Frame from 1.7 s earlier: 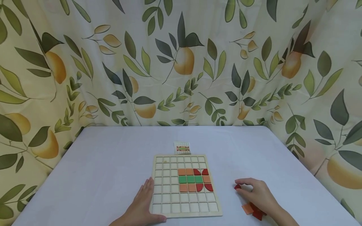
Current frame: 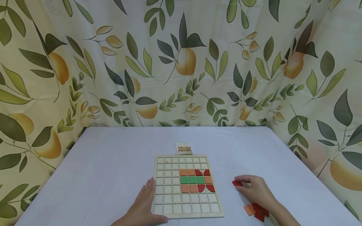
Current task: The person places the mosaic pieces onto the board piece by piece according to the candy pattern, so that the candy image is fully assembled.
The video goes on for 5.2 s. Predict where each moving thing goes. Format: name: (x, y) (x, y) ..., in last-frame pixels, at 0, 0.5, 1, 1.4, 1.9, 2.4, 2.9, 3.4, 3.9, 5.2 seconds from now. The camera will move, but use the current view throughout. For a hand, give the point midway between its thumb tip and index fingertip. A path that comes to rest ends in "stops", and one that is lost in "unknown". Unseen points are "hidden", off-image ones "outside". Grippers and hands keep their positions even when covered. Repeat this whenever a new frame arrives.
red quarter-circle mosaic piece: (236, 183) (221, 177) (207, 174) (198, 172) (189, 172) (180, 173) (176, 173) stops
right hand: (240, 183) (226, 176) (212, 174) (203, 172) (194, 172) (185, 173) (181, 173) (182, 172) (181, 172) (186, 171)

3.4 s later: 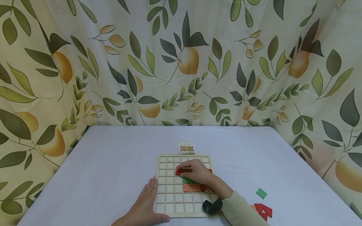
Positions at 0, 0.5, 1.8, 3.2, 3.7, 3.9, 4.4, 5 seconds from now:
right hand: (184, 172) (184, 172) (188, 171) (217, 182) (233, 181) (238, 181) (252, 182) (263, 185)

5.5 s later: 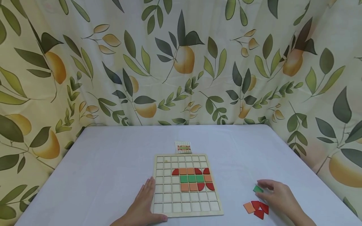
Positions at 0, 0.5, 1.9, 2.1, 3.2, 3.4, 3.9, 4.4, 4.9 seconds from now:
green square mosaic piece: (258, 190) (255, 187) (202, 173) (196, 174) (177, 179) stops
right hand: (262, 188) (258, 186) (206, 174) (201, 174) (183, 178) stops

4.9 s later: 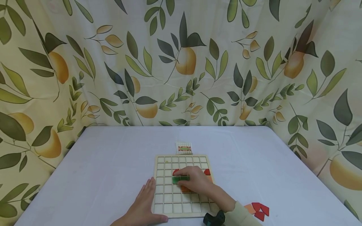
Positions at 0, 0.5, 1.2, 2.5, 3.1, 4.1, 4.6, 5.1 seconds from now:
red quarter-circle mosaic piece: (265, 210) (265, 210) (265, 210) (265, 210) (265, 208) (244, 191) (231, 189) (220, 185)
right hand: (182, 179) (197, 184) (228, 192) (265, 203) (266, 207) (248, 192) (236, 189) (225, 185)

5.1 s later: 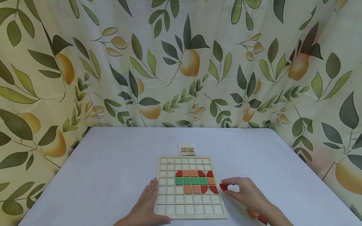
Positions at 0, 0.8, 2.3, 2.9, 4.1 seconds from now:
red quarter-circle mosaic piece: (223, 187) (208, 182) (182, 188) stops
right hand: (228, 187) (213, 183) (186, 189) (184, 189) (187, 188)

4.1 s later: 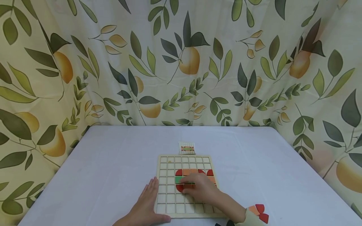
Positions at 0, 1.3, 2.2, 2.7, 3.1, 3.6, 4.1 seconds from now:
red quarter-circle mosaic piece: (260, 208) (260, 208) (260, 207) (260, 206) (260, 207) (260, 206) (247, 194)
right hand: (187, 187) (246, 195) (261, 207) (263, 205) (260, 201) (263, 204) (250, 193)

